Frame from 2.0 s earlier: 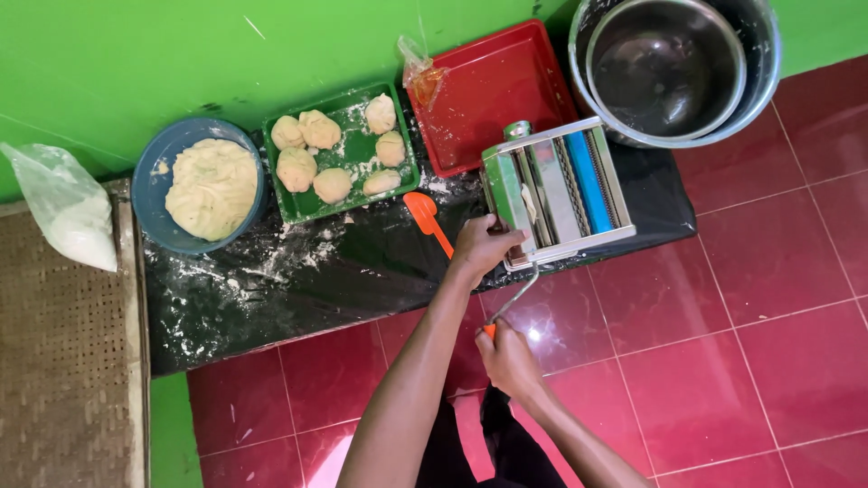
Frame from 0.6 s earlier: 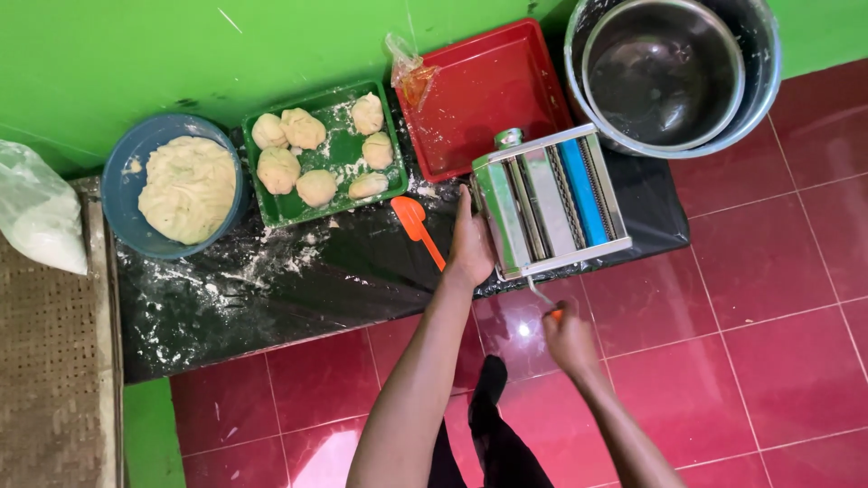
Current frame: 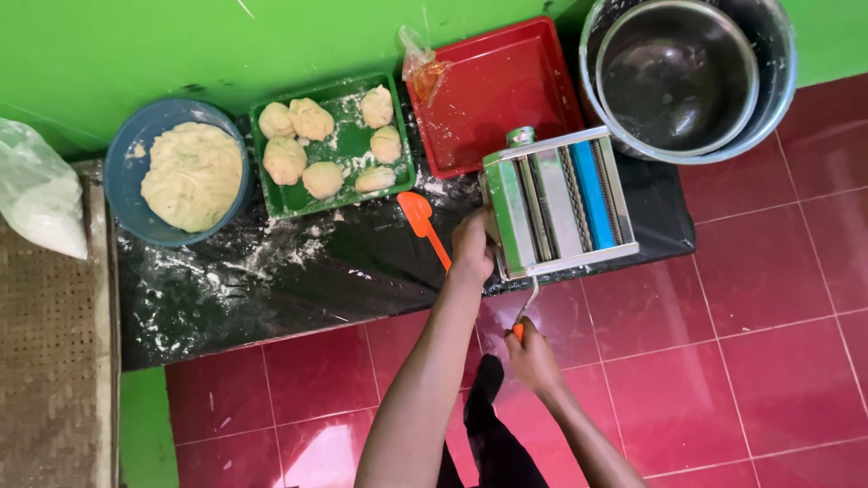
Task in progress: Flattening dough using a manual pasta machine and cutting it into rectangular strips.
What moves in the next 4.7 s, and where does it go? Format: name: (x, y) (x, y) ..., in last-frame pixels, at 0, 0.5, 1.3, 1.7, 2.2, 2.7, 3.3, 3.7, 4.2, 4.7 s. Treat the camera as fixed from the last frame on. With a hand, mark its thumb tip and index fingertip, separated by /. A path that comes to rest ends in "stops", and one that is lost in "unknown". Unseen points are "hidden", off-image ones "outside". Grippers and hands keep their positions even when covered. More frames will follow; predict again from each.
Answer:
pasta machine crank with orange handle: (521, 324) (530, 330) (488, 299) (465, 278) (459, 286) stops
orange plastic spatula: (425, 225) (425, 225) (425, 225) (425, 225) (425, 225) (425, 225) (417, 237) (415, 230) (307, 283) (302, 281)
flattened dough sheet: hidden (485, 224) (393, 230) (345, 255) (327, 276) (321, 274) stops
left hand: (484, 208)/(491, 205) (477, 216)/(480, 208) (368, 223)/(373, 211) (323, 249)/(326, 234) (274, 288)/(277, 277) (267, 286)/(268, 280) (259, 297)/(254, 294) (275, 305)/(256, 289) stops
right hand: (509, 331)/(514, 327) (514, 338)/(523, 340) (483, 316)/(487, 299) (458, 294)/(465, 273) (429, 277)/(438, 263) (355, 261)/(371, 257) (396, 253)/(404, 247) (404, 253)/(412, 248) (295, 315)/(302, 299) (286, 318)/(297, 302)

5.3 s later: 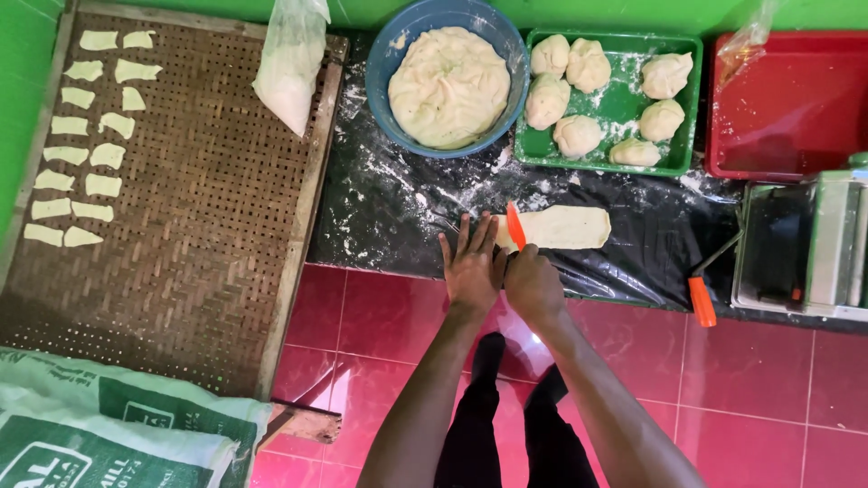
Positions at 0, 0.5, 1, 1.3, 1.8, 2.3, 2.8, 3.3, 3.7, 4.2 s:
orange plastic spatula: (517, 232) (518, 247) (523, 271) (532, 264) (534, 226) (534, 222) (536, 248) (543, 274) (568, 232) (558, 220)
left hand: (505, 249)/(492, 217) (504, 249)/(492, 216) (501, 251)/(490, 215) (498, 253)/(485, 221) (522, 245)/(512, 210) (517, 246)/(511, 213) (516, 246)/(511, 212) (517, 246)/(511, 213) (537, 246)/(529, 209) (541, 248)/(534, 214)
right hand: (512, 261)/(528, 262) (521, 280)/(533, 280) (528, 303)/(538, 302) (536, 295)/(545, 293) (541, 256)/(548, 258) (533, 250)/(549, 252) (542, 280)/(551, 281) (552, 304)/(560, 298) (572, 258)/(582, 260) (560, 248)/(574, 251)

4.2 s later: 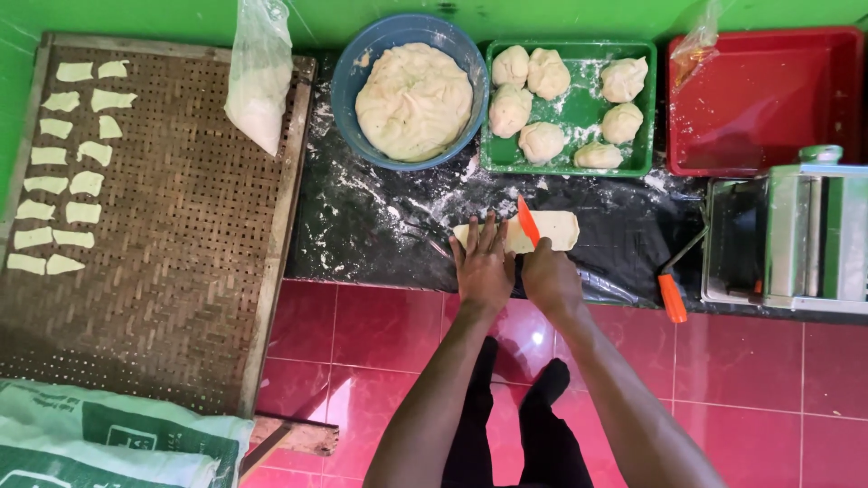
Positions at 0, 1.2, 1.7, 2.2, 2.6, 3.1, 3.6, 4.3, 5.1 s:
orange plastic spatula: (529, 225) (535, 260) (563, 248) (554, 221) (554, 220) (553, 245) (564, 273) (583, 235) (567, 221)
left hand: (510, 254)/(502, 221) (508, 251)/(500, 220) (517, 247)/(504, 216) (541, 253)/(529, 211) (540, 253)/(532, 211) (540, 250)/(529, 211) (539, 251)/(528, 211) (557, 251)/(549, 213) (553, 253)/(551, 214)
right hand: (528, 254)/(542, 256) (542, 291)/(546, 298) (566, 277)/(572, 280) (554, 250)/(567, 249) (548, 249)/(567, 250) (556, 276)/(567, 276) (567, 304)/(577, 306) (592, 265)/(598, 260) (562, 254)/(584, 250)

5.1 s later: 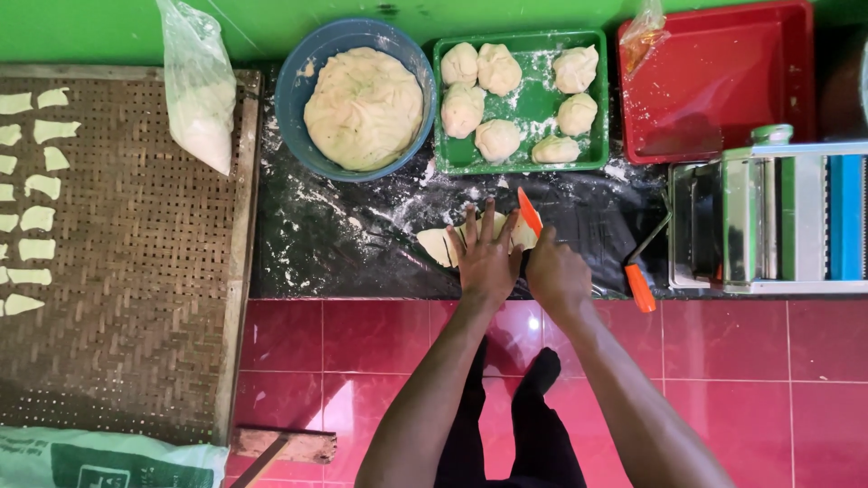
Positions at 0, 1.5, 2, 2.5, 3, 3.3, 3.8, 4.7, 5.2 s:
orange plastic spatula: (530, 216) (597, 210) (589, 216) stops
cut dough piece: hidden (430, 244) (431, 250) (432, 255) (432, 261) (392, 262) (177, 308) (135, 283) (111, 291)
cut dough piece: hidden (536, 237) (536, 237) (528, 247) (510, 239) (450, 234) (243, 262) (115, 264) (138, 260)
left hand: (520, 249)/(515, 210) (500, 243)/(493, 209) (433, 254)/(434, 226) (422, 251)/(418, 234) (421, 252)/(430, 244) (379, 263)/(390, 251) (155, 321)/(157, 304) (101, 293)/(93, 286) (77, 303)/(68, 298)
right hand: (527, 250)/(549, 244) (602, 247)/(611, 237) (547, 230)/(544, 210) (531, 238)/(531, 231) (507, 227)/(509, 221) (448, 231)/(448, 223) (221, 271)/(222, 263) (63, 272)/(62, 268) (81, 267)/(76, 260)

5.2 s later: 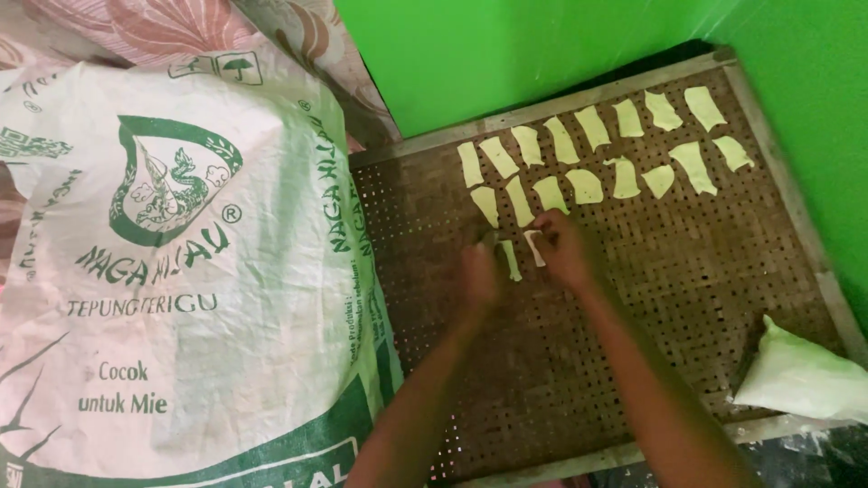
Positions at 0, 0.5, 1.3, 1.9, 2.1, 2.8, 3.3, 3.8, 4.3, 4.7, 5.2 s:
cut dough piece: outside outside outside outside outside outside outside outside outside (712, 476) (574, 298)
cut dough piece: outside outside outside outside outside outside outside outside outside outside (604, 297)
left hand: (497, 249)/(495, 235) (491, 258)/(483, 243) outside outside outside outside outside outside outside (704, 448)/(712, 438) (573, 291)/(580, 285)
right hand: (532, 234)/(537, 224) (546, 237)/(540, 223) outside outside outside outside outside outside outside outside/(776, 481) (610, 283)/(609, 280)

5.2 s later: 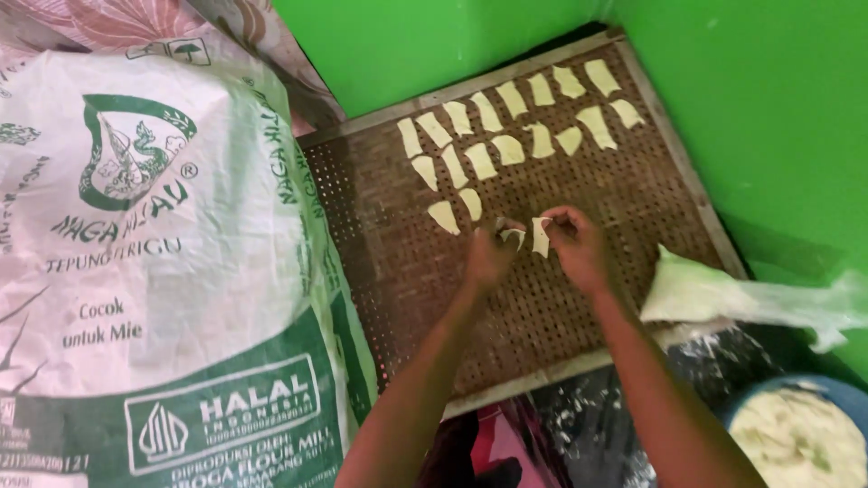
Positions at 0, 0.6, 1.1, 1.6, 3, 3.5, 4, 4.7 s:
cut dough piece: (514, 237) (503, 206) (500, 205) (505, 207) (513, 222) stops
cut dough piece: (540, 236) (519, 201) (517, 200) (521, 205) (538, 213) stops
left hand: (515, 235)/(521, 229) (501, 197)/(501, 190) (490, 198)/(492, 186) (491, 202)/(496, 186) outside/(650, 483) outside outside outside
right hand: (545, 221)/(545, 221) (517, 188)/(517, 184) (518, 188)/(515, 181) (524, 192)/(520, 185) outside outside outside outside

